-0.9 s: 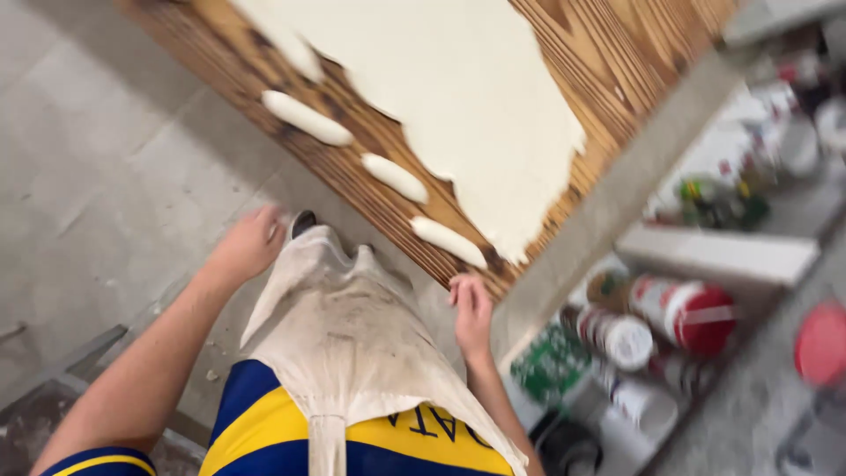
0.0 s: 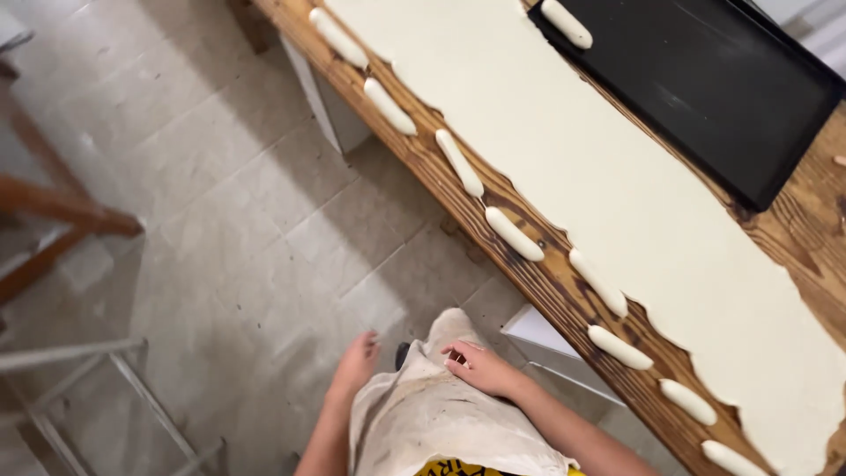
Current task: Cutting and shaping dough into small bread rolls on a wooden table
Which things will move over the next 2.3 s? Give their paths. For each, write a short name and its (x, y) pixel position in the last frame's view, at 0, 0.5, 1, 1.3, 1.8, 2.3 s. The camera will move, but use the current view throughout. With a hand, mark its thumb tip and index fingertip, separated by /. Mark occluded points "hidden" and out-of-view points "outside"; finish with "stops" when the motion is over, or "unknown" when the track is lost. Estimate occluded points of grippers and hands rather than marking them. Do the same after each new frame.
long tapered dough roll: (338, 38) (338, 38) (328, 35) outside stops
small dough roll: (390, 107) (390, 107) (387, 89) (366, 90) (361, 84) (369, 102)
left hand: (379, 346)/(379, 337) (310, 197)/(308, 182) (336, 53)/(346, 35) (297, 26)/(318, 17) (272, 37)/(308, 32) (278, 29)/(309, 20)
right hand: (449, 363)/(444, 355) (370, 158)/(375, 137) (361, 68)/(373, 68) (334, 76)/(347, 57) (323, 70)/(332, 47) (335, 91)/(348, 71)

